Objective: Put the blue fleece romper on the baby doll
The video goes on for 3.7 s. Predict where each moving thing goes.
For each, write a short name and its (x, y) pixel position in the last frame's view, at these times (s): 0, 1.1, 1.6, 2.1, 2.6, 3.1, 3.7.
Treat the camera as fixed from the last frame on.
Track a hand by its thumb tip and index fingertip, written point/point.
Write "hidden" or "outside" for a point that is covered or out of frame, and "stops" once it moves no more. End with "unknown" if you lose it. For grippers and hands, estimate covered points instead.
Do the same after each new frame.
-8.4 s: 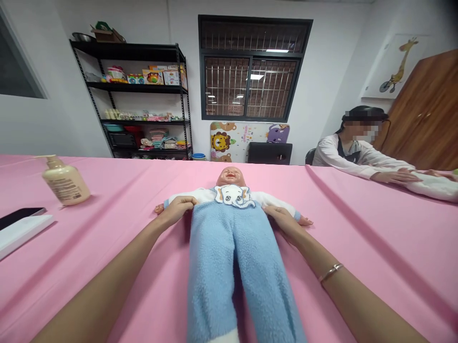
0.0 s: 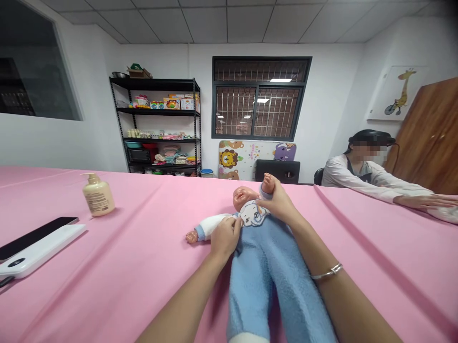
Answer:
baby doll in white top: (255, 221) (231, 220) stops
blue fleece romper: (268, 262) (235, 256) stops
left hand: (239, 218)/(241, 226) (184, 217)/(176, 215) (206, 209)/(207, 206) (205, 211)/(208, 215) (178, 249)/(181, 240) (134, 274)/(142, 267) (132, 274)/(140, 269)
right hand: (258, 199)/(268, 175) (281, 211)/(295, 215) (282, 216)/(296, 211) (263, 221)/(268, 211) (305, 272)/(304, 256) outside/(350, 315) outside/(350, 323)

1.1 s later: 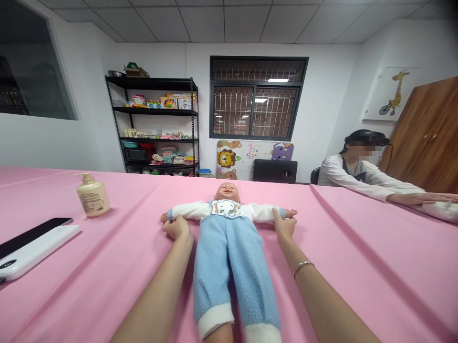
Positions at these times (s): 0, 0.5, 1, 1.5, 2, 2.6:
left hand: (179, 217)/(171, 215) (201, 209)/(202, 206) (201, 211)/(203, 215) (173, 248)/(176, 240) (128, 274)/(137, 267) (126, 274)/(134, 269)
right hand: (276, 210)/(290, 214) (277, 215)/(290, 210) (258, 221)/(264, 211) (298, 270)/(298, 254) outside/(341, 311) outside/(340, 318)

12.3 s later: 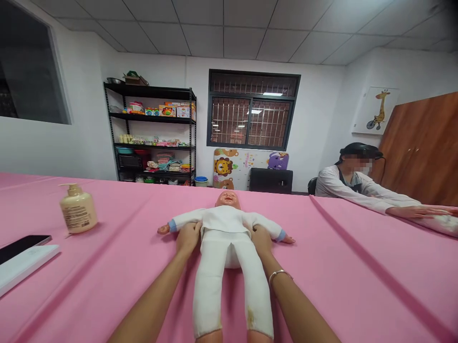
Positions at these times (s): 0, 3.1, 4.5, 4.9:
blue fleece romper: hidden outside (226, 307) (230, 325)
left hand: (202, 222)/(201, 231) outside (211, 247)/(213, 243) unknown
right hand: (247, 224)/(250, 235) outside (243, 303)/(235, 280) (239, 297)/(228, 277)

